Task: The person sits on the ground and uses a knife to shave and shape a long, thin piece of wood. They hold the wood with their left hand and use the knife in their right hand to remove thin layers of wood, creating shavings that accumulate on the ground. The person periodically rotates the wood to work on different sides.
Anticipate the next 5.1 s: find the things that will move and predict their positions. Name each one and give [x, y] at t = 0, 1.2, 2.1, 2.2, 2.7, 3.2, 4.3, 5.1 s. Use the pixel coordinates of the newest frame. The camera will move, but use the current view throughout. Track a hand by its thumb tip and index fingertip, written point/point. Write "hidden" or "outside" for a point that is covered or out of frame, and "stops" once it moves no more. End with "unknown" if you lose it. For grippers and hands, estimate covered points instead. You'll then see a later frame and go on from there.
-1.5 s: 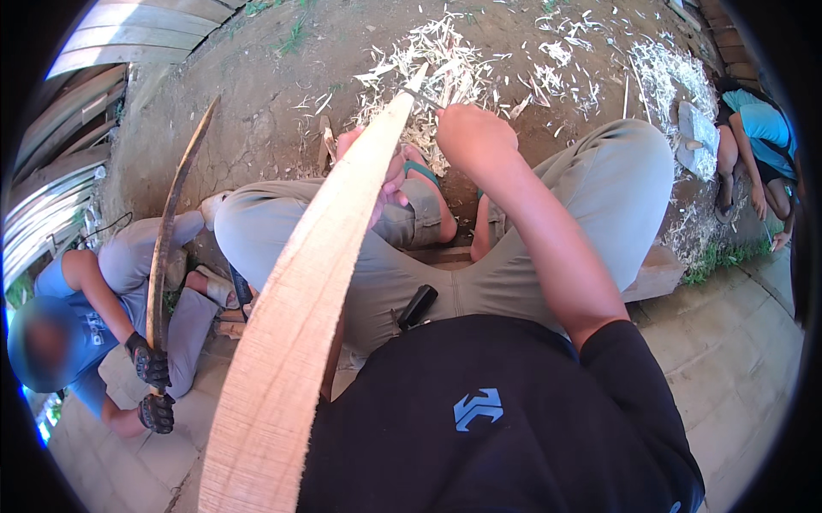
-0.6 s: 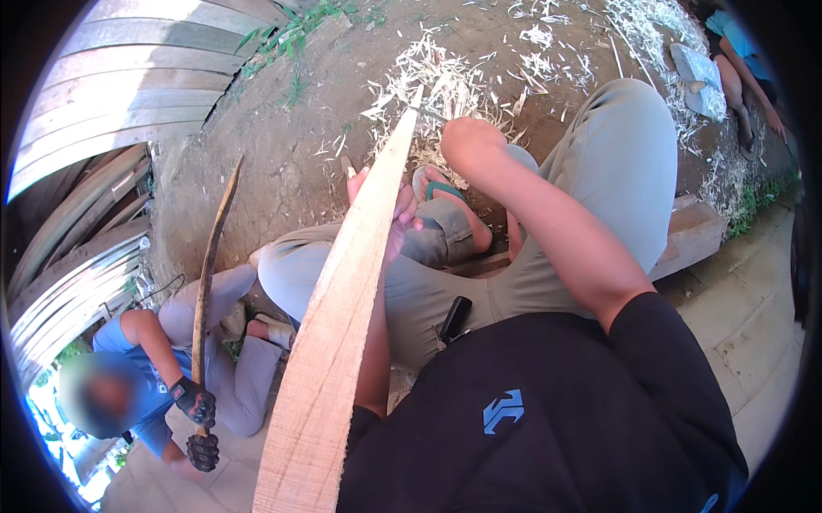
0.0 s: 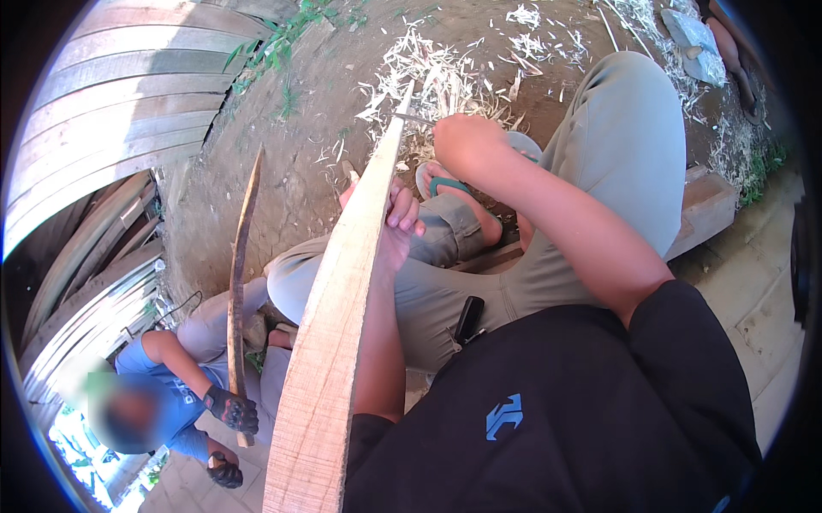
long pale piece of wood: [337, 305] [335, 306] [362, 326] [372, 334] [394, 335] [391, 328] [442, 317] [441, 321]
wooden-handled carving knife: [425, 122] [421, 117] [413, 99] [405, 118] [401, 126] [415, 92] [418, 123] [431, 175]
left hand: [354, 179]/[391, 195] [355, 180]/[391, 191] [346, 188]/[391, 192] [347, 185]/[394, 184] [355, 203]/[397, 199] [357, 187]/[411, 199] [372, 183]/[435, 195] [368, 210]/[422, 194]
right hand: [451, 144]/[453, 140] [440, 137]/[443, 138] [417, 108]/[425, 136] [397, 113]/[404, 140] [376, 144]/[385, 156] [416, 98]/[448, 100] [429, 112]/[447, 106] [465, 174]/[462, 166]

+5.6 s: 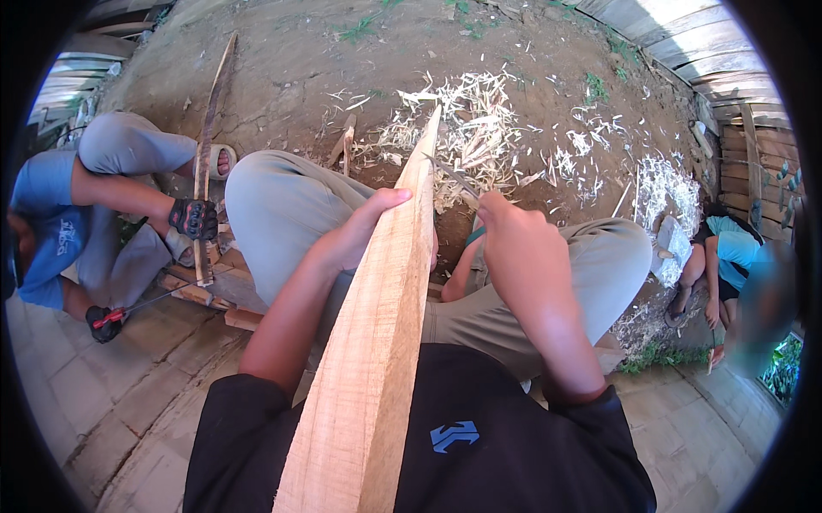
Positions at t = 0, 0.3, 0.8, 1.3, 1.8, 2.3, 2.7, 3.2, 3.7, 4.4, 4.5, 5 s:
long pale piece of wood: [381, 312] [373, 310] [371, 304] [368, 303] [360, 283] [354, 286] [358, 284] [363, 288] [368, 289] [362, 278] [358, 279] [354, 276]
wooden-handled carving knife: [471, 192] [465, 182] [457, 175] [463, 179] [461, 172] [461, 163] [466, 156] [468, 151] [449, 157] [460, 172] [466, 167] [466, 180]
left hand: [407, 187]/[434, 235] [403, 184]/[431, 238] [406, 182]/[430, 239] [402, 177]/[436, 200] [392, 165]/[428, 204] [392, 162]/[424, 203] [400, 163]/[434, 197] [397, 166]/[435, 200] [395, 168]/[428, 198] [390, 162]/[432, 193] [391, 161]/[431, 194] [389, 165]/[436, 186]
right hand: [488, 215]/[490, 219] [492, 210]/[493, 213] [480, 222]/[484, 215] [483, 226]/[486, 209] [471, 211]/[478, 201] [490, 201]/[477, 181] [482, 198]/[477, 177] [470, 166]/[472, 180] [473, 225]/[466, 235] [468, 251]/[470, 252] [467, 260]/[471, 258] [457, 261]/[466, 257]

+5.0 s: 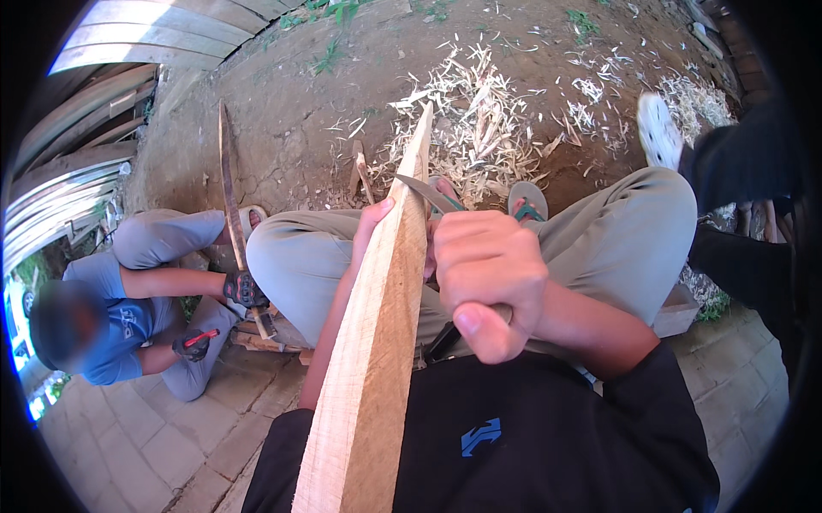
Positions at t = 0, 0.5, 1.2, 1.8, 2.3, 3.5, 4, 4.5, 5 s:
wooden-handled carving knife: [439, 200] [446, 166] [432, 176] [438, 174] [442, 188] [452, 188] stops
left hand: [380, 195]/[440, 196] [378, 174]/[442, 185] [376, 190]/[437, 205] [380, 191]/[436, 201] [378, 190]/[439, 196] [382, 162]/[455, 176] [377, 181]/[448, 186] [374, 192]/[438, 203] [381, 189]/[444, 201]
right hand: [449, 292]/[462, 283] [449, 260]/[457, 254] [455, 245]/[457, 248] [463, 267]/[466, 264] [457, 276]/[465, 272] [464, 297]/[471, 288] [465, 283]/[465, 276] [464, 274]/[466, 270] [465, 264]/[466, 267]

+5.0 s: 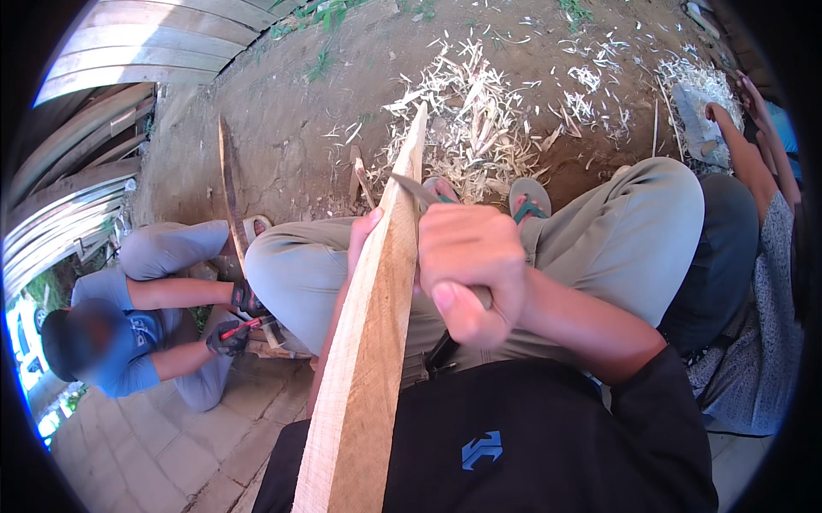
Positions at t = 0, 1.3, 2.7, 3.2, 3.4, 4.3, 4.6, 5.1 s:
long pale piece of wood: [375, 312] [374, 305] [373, 309] [374, 308] [372, 309] [409, 328] [388, 333] [394, 341]
wooden-handled carving knife: [426, 195] [426, 181] [420, 180] [439, 166] [426, 176] [467, 144] [457, 149] [468, 148]
left hand: [369, 201]/[436, 208] [367, 206]/[423, 219] [367, 204]/[431, 209] [369, 206]/[430, 213] [369, 206]/[426, 203] [383, 201]/[437, 203] [377, 203]/[428, 203] [389, 195]/[440, 200]
right hand: [445, 279]/[450, 281] [446, 263]/[450, 263] [440, 257]/[442, 253] [436, 239]/[441, 240] [438, 256]/[443, 257] [506, 141]/[512, 142] [488, 140]/[483, 134] [501, 167]/[499, 152]

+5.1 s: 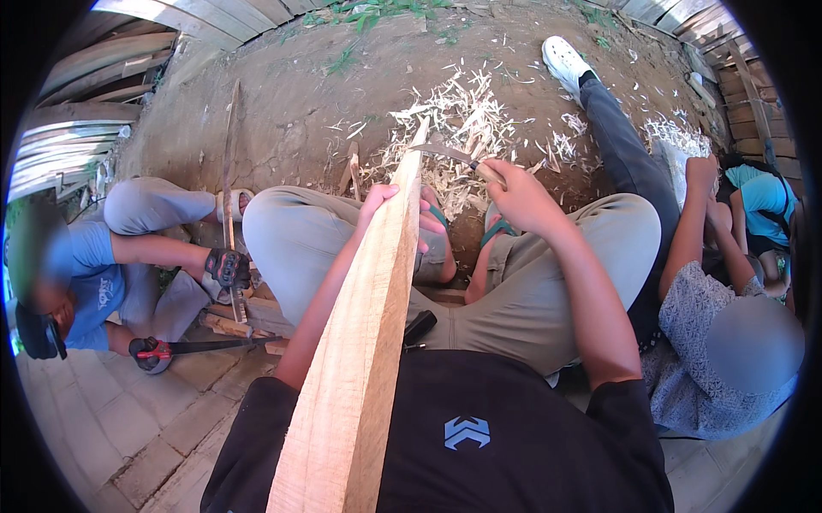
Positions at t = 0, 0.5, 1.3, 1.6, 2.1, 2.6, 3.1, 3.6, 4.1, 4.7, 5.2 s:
long pale piece of wood: [369, 318] [393, 322] [401, 325] [396, 321] [392, 314] [391, 311] [382, 305] stops
wooden-handled carving knife: [465, 159] [461, 134] [439, 163] [432, 169] [426, 156] [427, 154] [435, 153] [433, 152] [433, 148] [433, 147] [438, 142]
left hand: [391, 184]/[432, 199] [396, 189]/[433, 201] [396, 190]/[430, 198] [396, 191]/[432, 202] [393, 183]/[430, 218] [393, 184]/[433, 198] stops
right hand: [490, 179]/[489, 168] [483, 140]/[493, 135] [463, 172]/[472, 174] [452, 179]/[466, 181] [449, 169]/[459, 173] [458, 176]/[460, 177] [464, 158]/[468, 164] [461, 163]/[462, 160] [461, 164]/[460, 157] [462, 156]/[460, 155] [462, 144]/[467, 146]

